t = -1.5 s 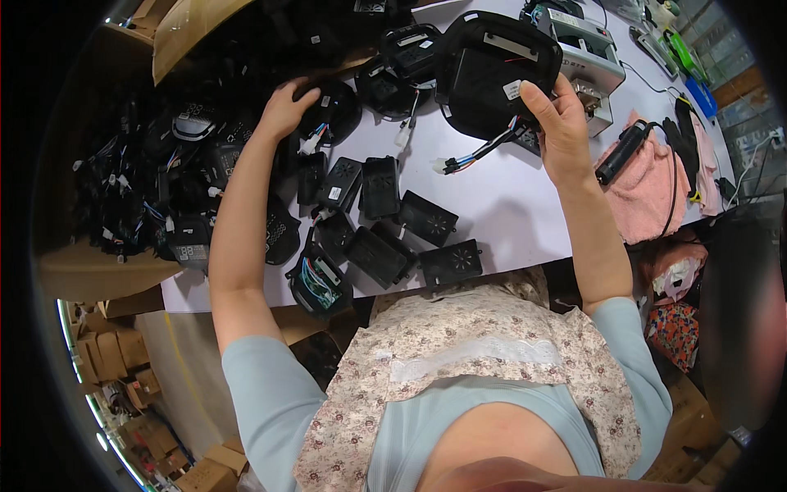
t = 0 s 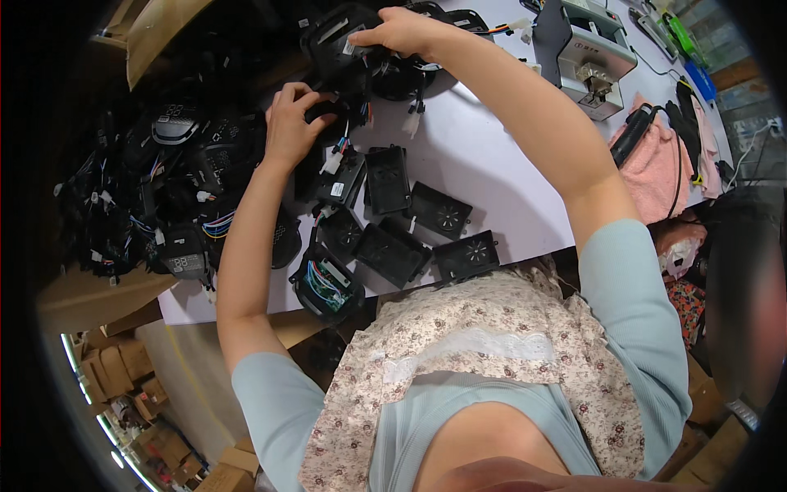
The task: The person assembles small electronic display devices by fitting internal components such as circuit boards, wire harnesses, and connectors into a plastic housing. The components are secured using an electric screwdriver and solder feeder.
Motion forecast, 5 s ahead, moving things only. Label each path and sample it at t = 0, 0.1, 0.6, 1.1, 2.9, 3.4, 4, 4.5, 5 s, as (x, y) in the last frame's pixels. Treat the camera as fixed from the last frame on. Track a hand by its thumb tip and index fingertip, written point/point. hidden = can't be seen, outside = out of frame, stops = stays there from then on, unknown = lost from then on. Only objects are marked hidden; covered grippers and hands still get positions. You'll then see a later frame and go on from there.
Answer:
black display unit with wire harness: (341, 44) (319, 63) (330, 80) (338, 75) (338, 75) (338, 75) hidden hidden hidden
black display unit with wire harness: hidden hidden hidden hidden outside outside (501, 165) (519, 170) (513, 196)
black display unit with wire harness: hidden hidden hidden hidden hidden hidden (494, 91) (493, 120) (493, 120)
black plastic back cover: (466, 257) (466, 257) (466, 257) (466, 257) (466, 257) (466, 257) (467, 253) (472, 254) (421, 197)
left hand: (322, 121)/(319, 101) (314, 126)/(310, 108) (308, 132)/(322, 88) (327, 134)/(325, 89) (255, 168)/(243, 139) (248, 177)/(236, 150) (437, 287)/(446, 266) (436, 276)/(453, 266) (400, 241)/(392, 230)
right hand: (342, 46)/(360, 38) (332, 58)/(349, 54) (339, 68)/(355, 56) (438, 73)/(407, 23) outside unknown

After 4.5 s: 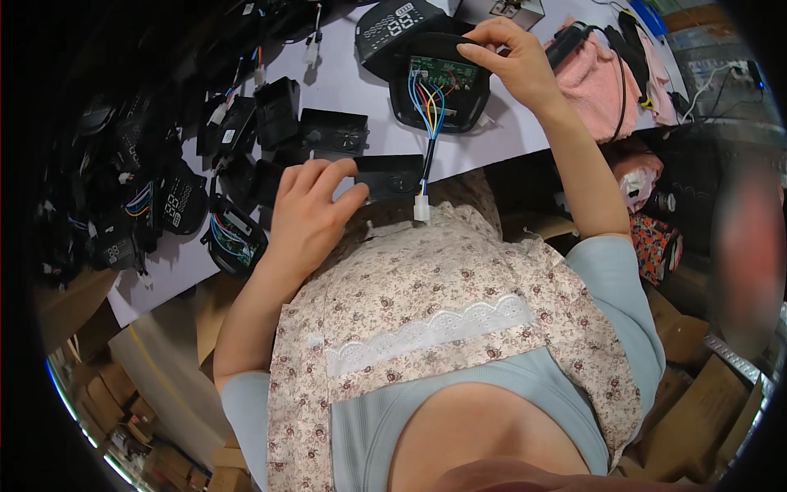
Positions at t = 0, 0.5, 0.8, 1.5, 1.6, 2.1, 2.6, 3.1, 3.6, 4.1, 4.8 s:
black display unit with wire harness: (439, 86) (433, 114) (481, 113) (453, 111) (453, 111) (449, 122) (434, 116) (445, 117) stops
black plastic back cover: (387, 177) (309, 107) (328, 85) (519, 139) (537, 137) (501, 135) (452, 121) (444, 115) (434, 109) (427, 105) (438, 124)
left hand: (348, 205)/(363, 189) (286, 155)/(279, 146) (289, 139)/(305, 122) (476, 175)/(491, 160) (493, 154)/(489, 119) (463, 87)/(454, 80) (405, 151)/(407, 139) (417, 154)/(416, 145) (421, 156)/(420, 146) (419, 148)/(416, 137) (417, 171)/(421, 150)
right hand: (463, 53)/(466, 42) (475, 106)/(475, 92) (508, 152)/(502, 140) (490, 172)/(496, 135) (515, 167)/(517, 128) (505, 162)/(477, 130) (438, 161)/(478, 111) (435, 141)/(455, 94) (430, 142)/(444, 97) (433, 141)/(440, 99) (456, 154)/(446, 115)

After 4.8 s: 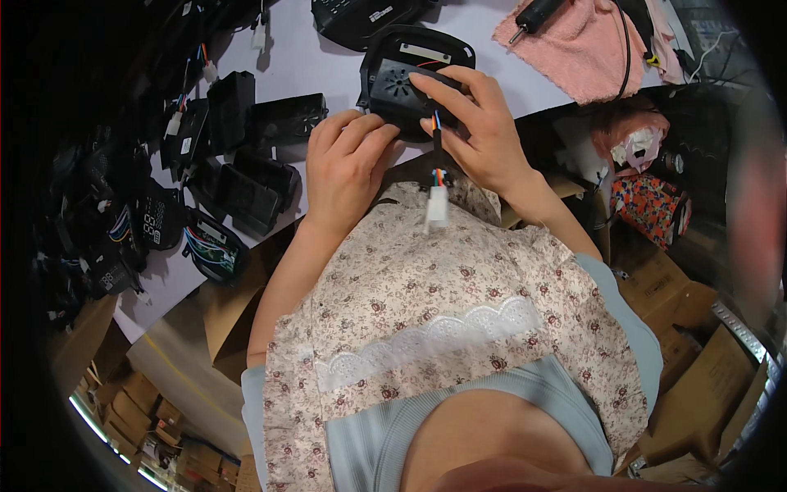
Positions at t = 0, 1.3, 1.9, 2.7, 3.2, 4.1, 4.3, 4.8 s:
black display unit with wire harness: (416, 81) (424, 95) outside outside stops
black display unit with wire harness: (363, 15) (363, 15) (363, 15) outside (389, 72) (416, 78) (426, 82) (427, 78)
black plastic back cover: (412, 93) (414, 107) outside outside hidden hidden hidden hidden
black plastic back cover: hidden hidden hidden hidden outside (559, 54) (539, 92) (519, 66)
left hand: (394, 148)/(394, 126) (411, 111)/(378, 58) outside (190, 8)/outside (333, 117)/(362, 88) (435, 132)/(421, 108) (453, 48)/(425, 19) (445, 51)/(439, 21)
right hand: (435, 125)/(418, 83) (444, 132)/(427, 104) (437, 93)/(429, 53) (408, 29)/outside (460, 118)/(445, 112) (578, 53)/(559, 39) (534, 87)/(528, 63) (496, 81)/(525, 46)

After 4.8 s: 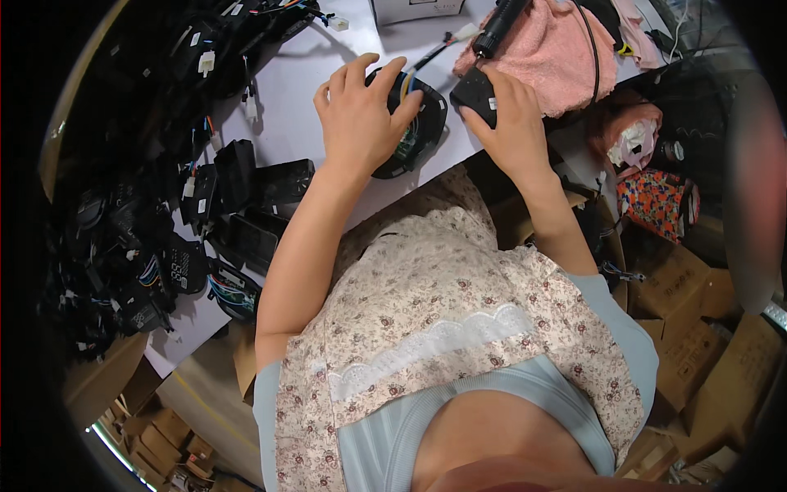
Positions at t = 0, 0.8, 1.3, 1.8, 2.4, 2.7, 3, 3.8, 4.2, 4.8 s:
black display unit with wire harness: (401, 123) (369, 132) (366, 131) (360, 127) (359, 129) (354, 134) (362, 139) (368, 143) (361, 134) (376, 141)
black plastic back cover: (477, 96) (428, 132) (368, 132) (358, 130) (357, 140) (356, 145) (363, 143) (376, 155) (373, 145) (380, 148)
left hand: (412, 95)/(400, 68) (365, 180)/(372, 165) (364, 175)/(362, 165) (365, 178)/(364, 171) (367, 186)/(369, 169) (382, 196)/(385, 181) (373, 185)/(343, 154) (374, 181)/(349, 139) (431, 196)/(439, 181) (368, 149)/(332, 119)
right hand: (465, 113)/(485, 73) (427, 125)/(418, 109) (375, 149)/(372, 107) (374, 163)/(365, 123) (381, 173)/(354, 137) (385, 172)/(357, 140) (388, 166)/(367, 132) (402, 167)/(376, 132) (413, 156)/(380, 120) (411, 166)/(386, 125)

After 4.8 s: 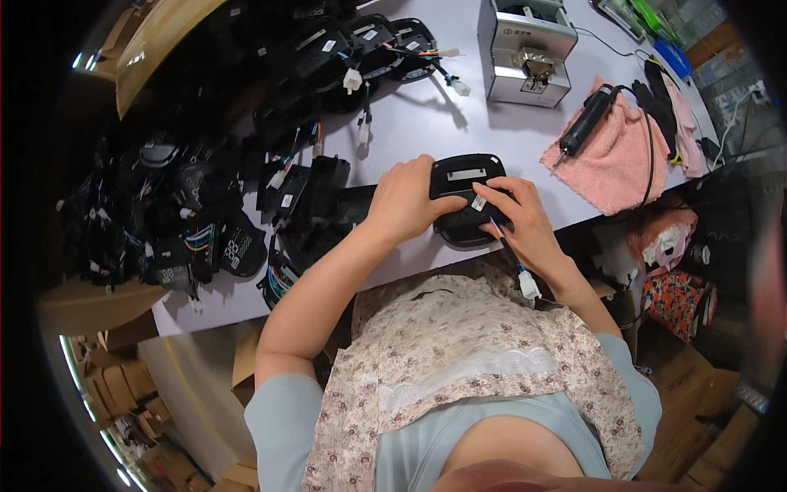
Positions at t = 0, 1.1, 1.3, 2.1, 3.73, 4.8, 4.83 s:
black display unit with wire harness: (467, 199) (462, 143) stops
black display unit with wire harness: (283, 280) (291, 283) (292, 283) (297, 261) stops
black plastic back cover: (467, 205) (465, 146) stops
black plastic back cover: (332, 248) (332, 248) (332, 248) (316, 231) (325, 244) (280, 272) (279, 272)
left hand: (456, 203)/(431, 166) (313, 232)/(306, 225) (275, 278)/(266, 277) (293, 280)/(285, 276) (301, 282)/(294, 285) (309, 290)/(301, 291) (311, 290)/(303, 290)
right hand: (486, 228)/(479, 188) (548, 172)/(536, 137) (544, 175)/(531, 154) (350, 223)/(351, 222) (326, 216)/(303, 216) (313, 293)/(282, 256) (313, 292)/(282, 257)

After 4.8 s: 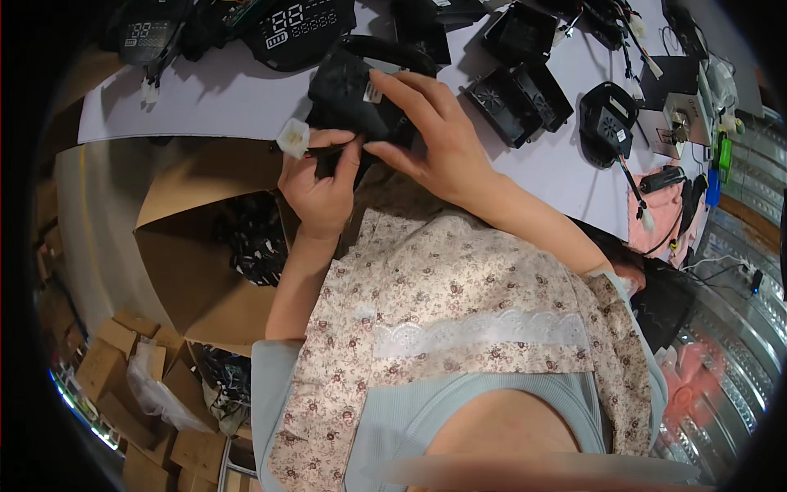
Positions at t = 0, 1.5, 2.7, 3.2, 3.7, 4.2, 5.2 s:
black display unit with wire harness: (369, 95) (384, 89) (398, 92) (403, 91) (399, 92) (373, 113) (225, 32)
black plastic back cover: (357, 96) (374, 87) (388, 100) (392, 109) (394, 103) (373, 128) (224, 44)
left hand: (353, 143)/(346, 138) (357, 137)/(350, 129) (375, 144)/(339, 107) (381, 148)/(345, 102) (352, 115)/(322, 81) (350, 137)/(311, 101) (186, 66)/(182, 42)
right hand: (373, 150)/(378, 78) (383, 144)/(392, 76) (421, 137)/(394, 104) (433, 145)/(399, 111) (423, 142)/(398, 108) (406, 160)/(387, 136) (392, 50)/(382, 27)

